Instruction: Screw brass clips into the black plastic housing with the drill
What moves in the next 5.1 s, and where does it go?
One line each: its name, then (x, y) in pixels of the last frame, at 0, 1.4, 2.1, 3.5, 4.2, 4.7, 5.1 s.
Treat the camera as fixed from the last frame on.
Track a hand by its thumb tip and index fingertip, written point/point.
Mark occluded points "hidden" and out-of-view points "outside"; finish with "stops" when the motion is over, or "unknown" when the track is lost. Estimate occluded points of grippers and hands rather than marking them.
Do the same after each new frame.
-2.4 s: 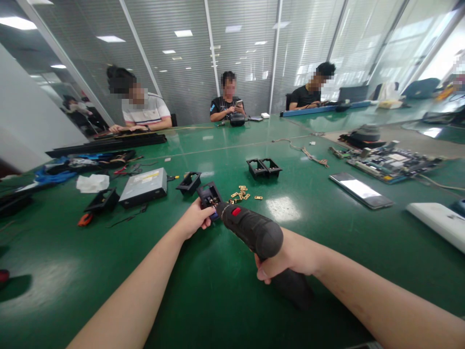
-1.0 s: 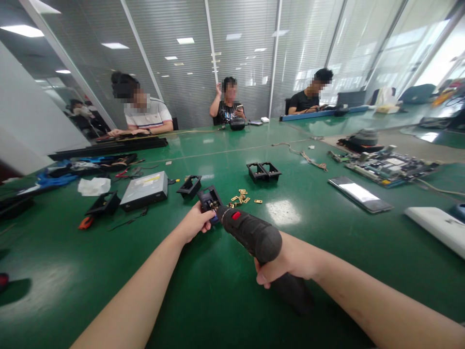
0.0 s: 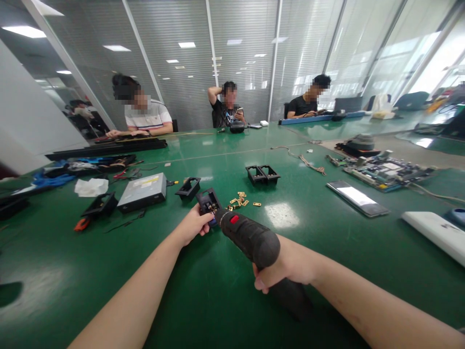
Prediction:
right hand: (258, 294)/(261, 284) (258, 294)/(260, 281) (258, 295)/(254, 270) (258, 293)/(259, 281) stops

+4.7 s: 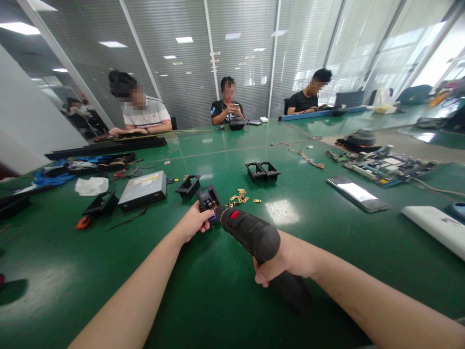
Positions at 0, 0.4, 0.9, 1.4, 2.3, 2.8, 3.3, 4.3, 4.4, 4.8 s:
right hand: (258, 287)/(259, 274) (258, 287)/(259, 274) (258, 288)/(259, 273) (258, 288)/(258, 275) (258, 288)/(259, 278) (258, 288)/(260, 277) (258, 287)/(259, 274) (259, 287)/(258, 272) (260, 290)/(258, 267) (260, 291)/(251, 260)

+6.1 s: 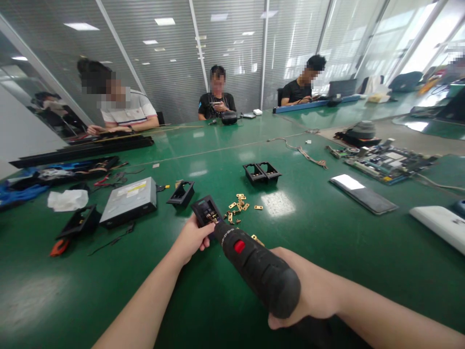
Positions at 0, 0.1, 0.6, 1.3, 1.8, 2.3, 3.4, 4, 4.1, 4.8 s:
black cordless drill with red switch: (262, 271) (265, 267) (265, 264) (260, 268) (269, 255) (268, 257) stops
right hand: (279, 341)/(263, 295) (280, 338)/(268, 298) (280, 336)/(276, 303) (278, 337)/(265, 295) (280, 329)/(258, 278) (277, 332)/(270, 294) (278, 329)/(276, 302) stops

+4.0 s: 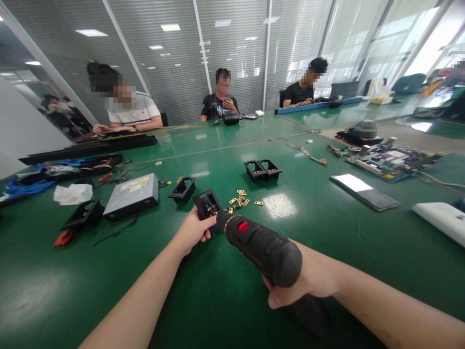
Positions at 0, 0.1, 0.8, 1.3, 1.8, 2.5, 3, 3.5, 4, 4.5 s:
black cordless drill with red switch: (264, 248) (265, 248) (264, 249) (263, 250) (261, 253) (259, 254) (269, 245) (271, 243) (275, 237) (271, 237)
right hand: (275, 315)/(273, 289) (275, 315)/(274, 289) (276, 316)/(273, 289) (276, 317)/(272, 284) (275, 319)/(271, 285) (275, 320)/(269, 284) (268, 299)/(254, 257) (269, 305)/(258, 274) (267, 281)/(251, 247) (258, 267)/(252, 218)

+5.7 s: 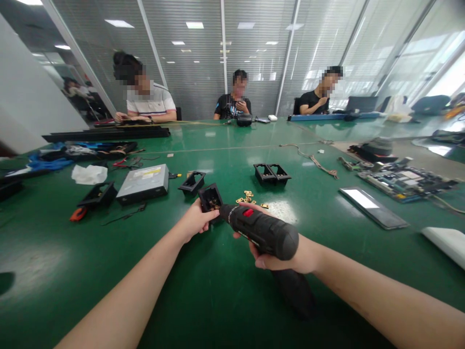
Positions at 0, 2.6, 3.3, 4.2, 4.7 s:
right hand: (259, 273)/(243, 204) (254, 278)/(242, 204) (256, 281)/(240, 205) stops

